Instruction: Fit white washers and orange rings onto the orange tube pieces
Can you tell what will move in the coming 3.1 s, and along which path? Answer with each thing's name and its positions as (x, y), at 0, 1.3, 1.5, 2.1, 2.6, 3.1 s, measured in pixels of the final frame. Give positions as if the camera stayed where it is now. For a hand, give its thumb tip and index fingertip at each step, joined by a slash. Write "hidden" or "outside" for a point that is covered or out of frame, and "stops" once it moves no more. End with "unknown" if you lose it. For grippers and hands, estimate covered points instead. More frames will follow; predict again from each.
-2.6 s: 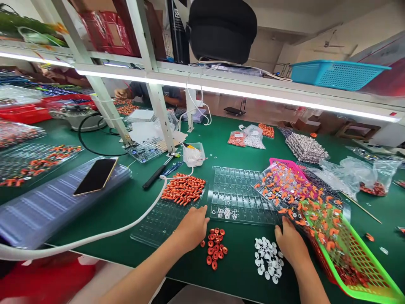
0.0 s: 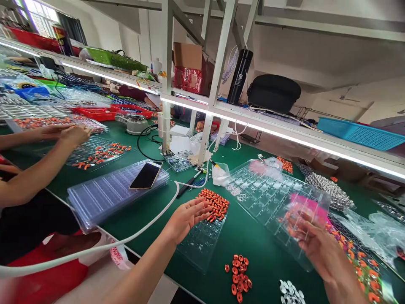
empty clear plastic tray: (276, 207) (240, 160) (241, 161) (240, 162) (238, 161) (235, 160)
left hand: (204, 203)/(206, 198) (179, 201)/(186, 199) (179, 200)/(186, 198) (183, 200)/(190, 198) (189, 201)/(194, 198) (191, 202)/(195, 199)
right hand: (303, 221)/(300, 213) (241, 176)/(247, 167) (241, 176)/(247, 167) (242, 179)/(248, 169) stops

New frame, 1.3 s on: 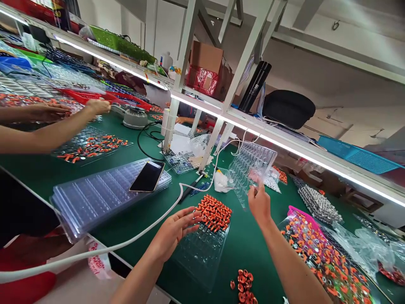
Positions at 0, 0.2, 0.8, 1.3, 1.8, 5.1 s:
empty clear plastic tray: (251, 171) (252, 172) (251, 172) (248, 172) (246, 170) (260, 255)
left hand: (194, 212)/(196, 208) (194, 211)/(197, 208) (199, 212)/(201, 208) (203, 213)/(205, 208) (204, 213)/(206, 209) (247, 229)/(241, 221)
right hand: (252, 187)/(258, 179) (253, 188)/(258, 179) (254, 190)/(258, 181) (253, 193)/(257, 183) (254, 193)/(257, 183) (347, 281)/(340, 276)

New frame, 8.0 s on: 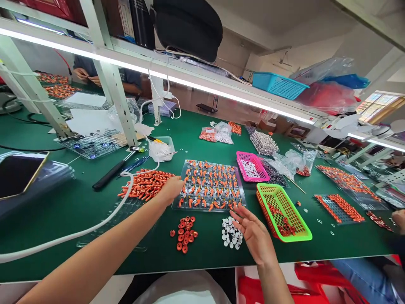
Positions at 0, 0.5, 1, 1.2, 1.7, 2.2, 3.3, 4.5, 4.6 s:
orange tube piece with white disc and yellow tab: hidden hidden hidden (238, 200) (234, 202) (226, 211) (215, 219) (213, 234) (212, 236)
left hand: (190, 176)/(188, 173) (181, 225)/(185, 212) (189, 240)/(198, 231) (195, 235)/(201, 228) (203, 231)/(208, 226) (208, 216)/(213, 217) (214, 218)/(215, 216) (212, 230)/(213, 230) (212, 234)/(213, 233)
right hand: (245, 218)/(241, 208) (246, 216)/(246, 207) (246, 225)/(244, 218) (245, 211)/(243, 209) (239, 200)/(239, 203) (230, 212)/(229, 214) (214, 225)/(213, 219) (212, 233)/(213, 234) (212, 236)/(212, 236)

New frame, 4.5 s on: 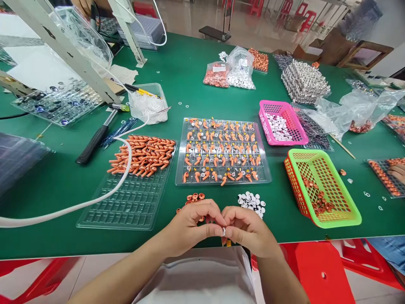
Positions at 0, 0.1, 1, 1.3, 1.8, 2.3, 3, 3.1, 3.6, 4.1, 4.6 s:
orange tube piece with white disc and yellow tab: (225, 236) (225, 238) (219, 236) (217, 233) (237, 222) (240, 226) (248, 233) (257, 241) (260, 234) (257, 232) (228, 229)
left hand: (224, 230)/(226, 228) (224, 235)/(226, 233) (215, 224)/(212, 232) (212, 222)/(211, 230) (200, 203)/(199, 211) (202, 178)/(207, 181) (199, 190)/(201, 192) (199, 195)/(203, 196) (238, 203)/(239, 207) (240, 201)/(242, 204) (224, 208)/(227, 212)
right hand: (225, 233)/(226, 231) (224, 237)/(225, 233) (219, 232)/(221, 236) (218, 233)/(219, 236) (238, 218)/(238, 223) (239, 223)/(240, 229) (250, 230)/(251, 236) (258, 235)/(259, 240) (262, 232)/(263, 237) (258, 229)/(260, 233) (231, 235)/(226, 233)

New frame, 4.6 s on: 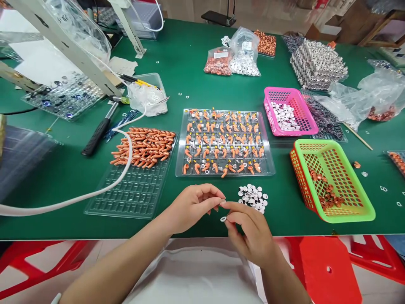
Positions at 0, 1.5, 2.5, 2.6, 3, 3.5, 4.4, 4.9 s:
orange tube piece with white disc and yellow tab: (226, 220) (215, 209) (220, 204) (219, 204) (218, 208) (216, 209) (220, 207) (215, 207)
left hand: (222, 199)/(226, 203) (208, 206)/(215, 206) (216, 207)/(220, 201) (217, 206)/(220, 202) (214, 204)/(216, 205) (210, 205)/(213, 210) (214, 208)/(220, 203) (216, 210)/(218, 204)
right hand: (230, 226)/(224, 224) (215, 205)/(217, 212) (221, 204)/(223, 209) (221, 205)/(223, 210) (219, 212)/(219, 208) (217, 213)/(216, 211) (223, 205)/(220, 210) (221, 211)/(213, 206)

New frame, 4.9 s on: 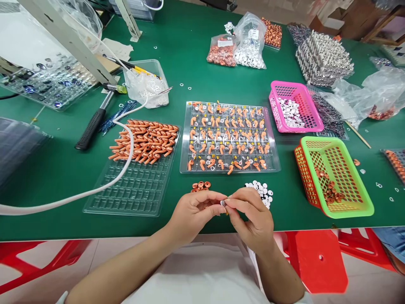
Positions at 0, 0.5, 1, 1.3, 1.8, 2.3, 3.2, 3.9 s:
orange tube piece with white disc and yellow tab: (225, 205) (224, 206) (230, 201) (230, 202) (226, 204) (232, 208) (230, 208) (236, 204)
left hand: (227, 208)/(228, 202) (226, 207)/(228, 203) (226, 204)/(230, 199) (226, 207)/(231, 201) (228, 207)/(229, 204) (228, 205)/(228, 204) (231, 208)/(231, 207) (222, 203)/(222, 194)
right hand: (231, 209)/(225, 205) (232, 209)/(224, 206) (235, 202)/(232, 197) (230, 204)/(228, 201) (230, 204)/(228, 203) (235, 212)/(232, 206) (234, 208)/(230, 206) (240, 209)/(236, 212)

